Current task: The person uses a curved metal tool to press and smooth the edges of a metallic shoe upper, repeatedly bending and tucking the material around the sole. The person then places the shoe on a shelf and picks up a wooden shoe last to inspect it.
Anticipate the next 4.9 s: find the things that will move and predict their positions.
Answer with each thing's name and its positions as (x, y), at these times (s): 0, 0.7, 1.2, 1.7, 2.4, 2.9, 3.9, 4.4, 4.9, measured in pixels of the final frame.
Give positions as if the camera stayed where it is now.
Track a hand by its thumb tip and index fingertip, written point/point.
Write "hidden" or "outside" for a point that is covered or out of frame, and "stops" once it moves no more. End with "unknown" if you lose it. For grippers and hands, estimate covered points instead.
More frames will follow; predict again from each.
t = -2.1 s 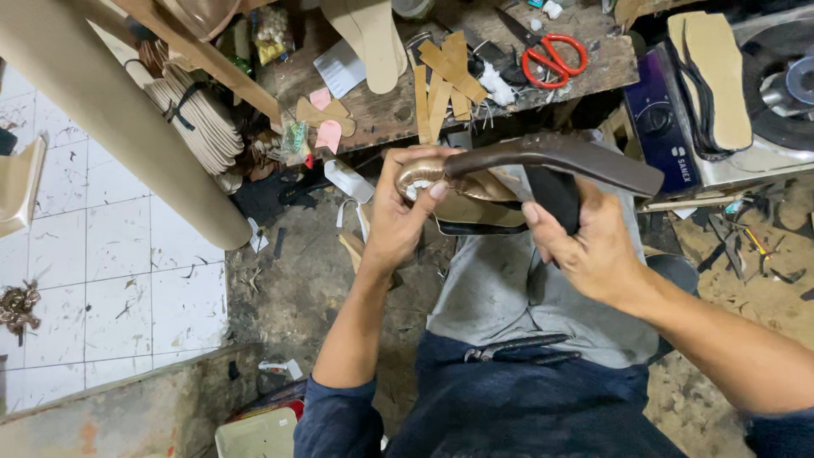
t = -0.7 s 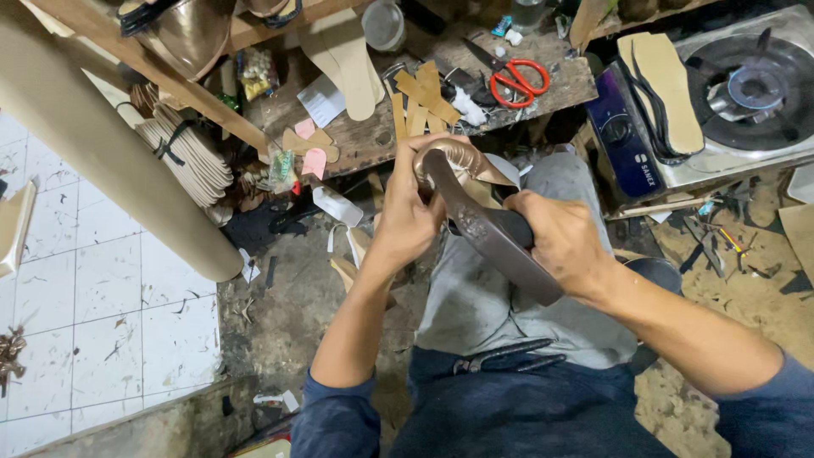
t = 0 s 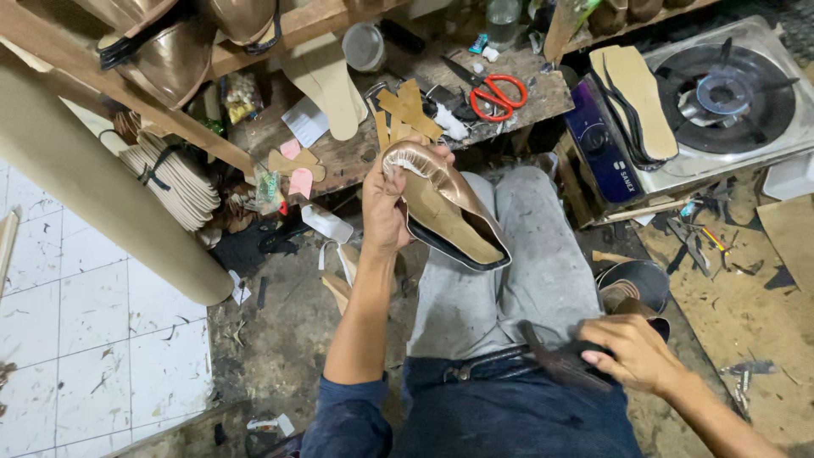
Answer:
metallic bronze shoe upper on wooden last: (443, 206) (542, 246) (544, 250) (551, 238) (541, 243) (512, 201) (513, 241) (513, 215) (494, 248)
curved cobbler's hammer with black handle: (568, 361) (569, 360) (569, 360) (569, 360) (569, 360) (569, 360) (569, 360) (569, 360) (551, 366)
left hand: (400, 170)/(421, 141) (484, 116)/(520, 164) (494, 117)/(529, 163) (484, 146)/(500, 122) (538, 222)/(522, 172) (496, 240)/(492, 196) (519, 233)/(512, 183) (524, 226)/(504, 166) (496, 265)/(460, 219)
right hand: (574, 350)/(574, 329) (564, 308)/(588, 269) (572, 303)/(575, 264) (580, 295)/(580, 253) (528, 302)/(571, 293) (501, 311)/(538, 282) (520, 211)/(523, 184) (542, 263)/(554, 244) (541, 375)/(563, 374)

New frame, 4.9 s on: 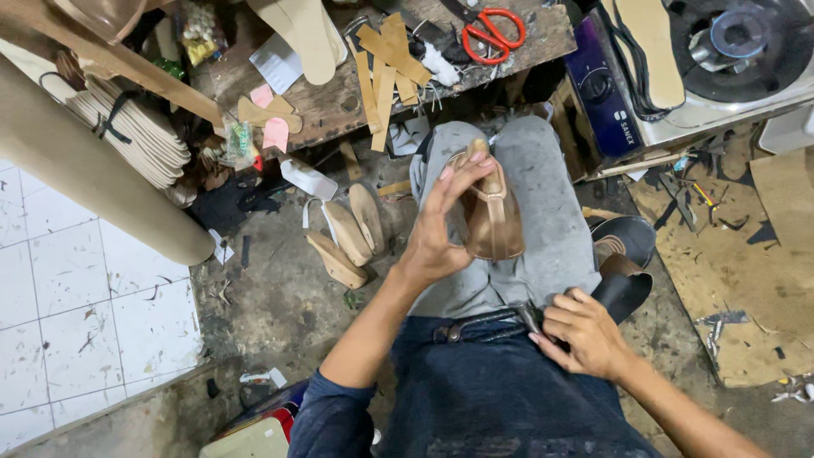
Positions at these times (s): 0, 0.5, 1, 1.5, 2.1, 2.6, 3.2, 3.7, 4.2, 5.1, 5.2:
metallic bronze shoe upper on wooden last: (488, 207) (467, 118) (505, 94) (504, 83) (508, 143) (498, 133) (494, 149) (499, 151) (508, 139) (515, 123) (521, 117)
curved cobbler's hammer with black handle: (544, 331) (562, 331) stops
black metal pincers: (481, 329) (464, 335) (543, 188) (540, 146) (535, 205) (530, 168) (494, 201) (511, 192) (515, 170) (527, 154) (531, 149)
left hand: (490, 225)/(451, 174) (479, 138)/(459, 66) (513, 124)/(514, 48) (498, 108)/(494, 34) (486, 168)/(492, 131) (460, 166)/(468, 131) (454, 184)/(469, 152) (474, 170)/(476, 136) (491, 156)/(499, 117) (500, 140)/(511, 105) (511, 130)/(524, 93)
right hand: (532, 337)/(554, 335) (481, 353)/(471, 336) (536, 216)/(531, 193) (526, 175)/(528, 157) (531, 199)/(510, 183) (519, 172)/(524, 177) (492, 215)/(503, 203) (529, 222)/(525, 199) (537, 197)/(538, 181) (559, 182)/(558, 162) (569, 180)/(563, 159)

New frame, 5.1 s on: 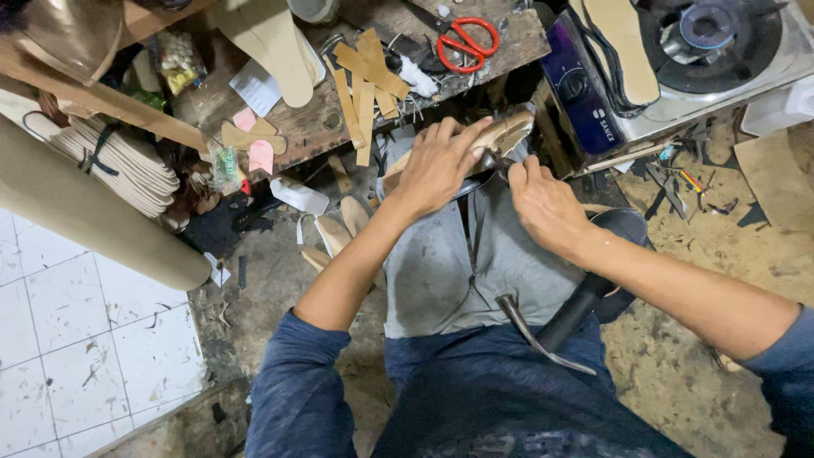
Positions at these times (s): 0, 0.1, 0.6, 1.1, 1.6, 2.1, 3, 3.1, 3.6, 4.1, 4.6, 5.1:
metallic bronze shoe upper on wooden last: (481, 142) (485, 137) (492, 128) (495, 129) (502, 138) (503, 155) (502, 142) (502, 143) (494, 140) (465, 141) (458, 140) (468, 137)
curved cobbler's hammer with black handle: (547, 340) (547, 340) (547, 340) (547, 340) (547, 340) (604, 351) (564, 146) (594, 187) (531, 170) (498, 183) (476, 174) (495, 177)
black metal pincers: (501, 167) (504, 162) (513, 164) (529, 167) (481, 323) (502, 309) stops
left hand: (468, 160)/(476, 125) (476, 151)/(486, 114) (485, 139)/(493, 107) (494, 139)/(498, 112) (502, 142)/(499, 119) (490, 181)/(502, 131) (498, 167)/(498, 136) (496, 166)/(496, 135) (467, 164)/(450, 133) (424, 170)/(416, 137) (418, 168)/(411, 133) (426, 166)/(418, 135)
right hand: (529, 196)/(525, 178) (538, 194)/(530, 174) (537, 178)/(532, 162) (528, 175)/(528, 165) (510, 316)/(501, 295) (667, 360)/(621, 328) (558, 168)/(562, 156) (563, 168)/(563, 161) (518, 178)/(524, 163) (458, 188)/(465, 179) (453, 191)/(463, 184) (476, 187)/(485, 184)

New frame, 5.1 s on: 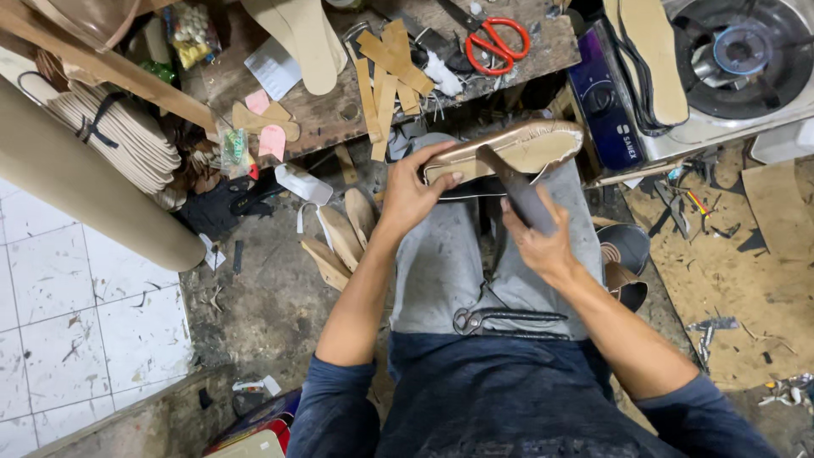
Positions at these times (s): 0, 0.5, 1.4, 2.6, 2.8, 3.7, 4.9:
metallic bronze shoe upper on wooden last: (506, 153) (504, 157) (494, 178) (512, 181) (516, 171) (512, 158) (513, 153)
curved cobbler's hammer with black handle: (521, 193) (546, 186) (574, 347) (553, 351) stops
black metal pincers: (506, 322) (506, 322) (506, 322) (512, 240) (515, 226) (500, 198) (535, 163)
left hand: (457, 178)/(451, 144) (462, 179)/(458, 145) (478, 205)/(451, 148) (491, 207)/(492, 173) (489, 190)/(499, 159) (482, 178)/(500, 146) (522, 161)/(530, 120)
right hand: (507, 205)/(518, 203) (530, 201)/(535, 195) (598, 339)/(606, 322) (516, 254)/(516, 249) (519, 240)/(521, 233) (505, 209)/(519, 205) (565, 197)/(570, 182)

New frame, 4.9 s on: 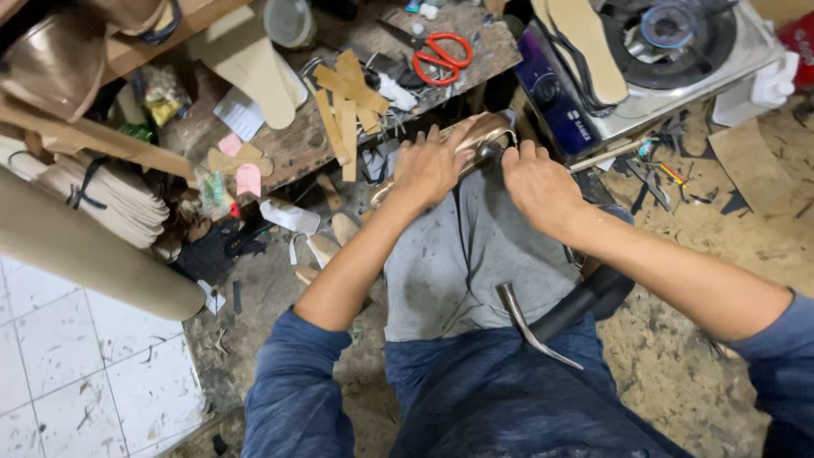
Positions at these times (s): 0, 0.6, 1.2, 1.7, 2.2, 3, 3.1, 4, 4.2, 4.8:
metallic bronze shoe upper on wooden last: (460, 145) (475, 144) (473, 174) (462, 169) (452, 171) (456, 172) (453, 171) (458, 167) (460, 163) (467, 163)
black metal pincers: (499, 156) (512, 205) (473, 221) (447, 219) (438, 218) (449, 213) (445, 212) (454, 212) (459, 210) (491, 336)
left hand: (470, 151)/(470, 112) (492, 139)/(481, 115) (435, 225)/(441, 180) (424, 220)/(432, 171) (411, 196)/(412, 165) (421, 201)/(421, 169) (423, 197)/(424, 163) (436, 189)/(435, 155) (437, 185)/(436, 150) (455, 176)/(441, 150)
right hand: (518, 178)/(519, 163) (516, 221)/(523, 214) (463, 239)/(467, 236) (444, 232)/(449, 219) (452, 235)/(449, 221) (458, 235)/(466, 223) (459, 233)/(465, 220) (469, 226)/(474, 215) (466, 225)/(473, 217) (497, 310)/(492, 288)

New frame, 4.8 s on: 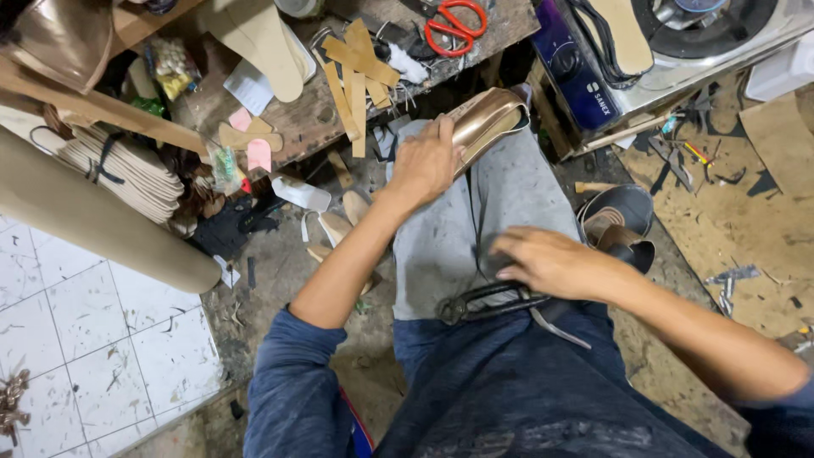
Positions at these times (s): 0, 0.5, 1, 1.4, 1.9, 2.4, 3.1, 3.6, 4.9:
metallic bronze shoe upper on wooden last: (476, 131) (474, 143) (500, 149) (490, 146) (487, 143) (487, 146) (487, 149) (485, 149) (642, 160)
curved cobbler's hammer with black handle: (549, 314) (586, 339) (760, 195) (584, 221) (486, 207) (537, 200) (546, 157) (568, 127) (527, 305)
left hand: (463, 145)/(449, 117) (459, 195)/(446, 131) (465, 191)/(459, 152) (461, 191)/(456, 154) (453, 193)/(454, 156) (458, 191)/(453, 162) (456, 188)/(453, 161) (456, 187)/(454, 159) (574, 250)/(555, 177)
right hand: (502, 281)/(498, 259) (632, 325)/(589, 317) (677, 246)/(651, 204) (505, 222)/(508, 204) (479, 230)/(485, 209) (501, 204)/(503, 193) (532, 187)/(537, 177) (549, 152)/(557, 125) (610, 197)/(579, 158)

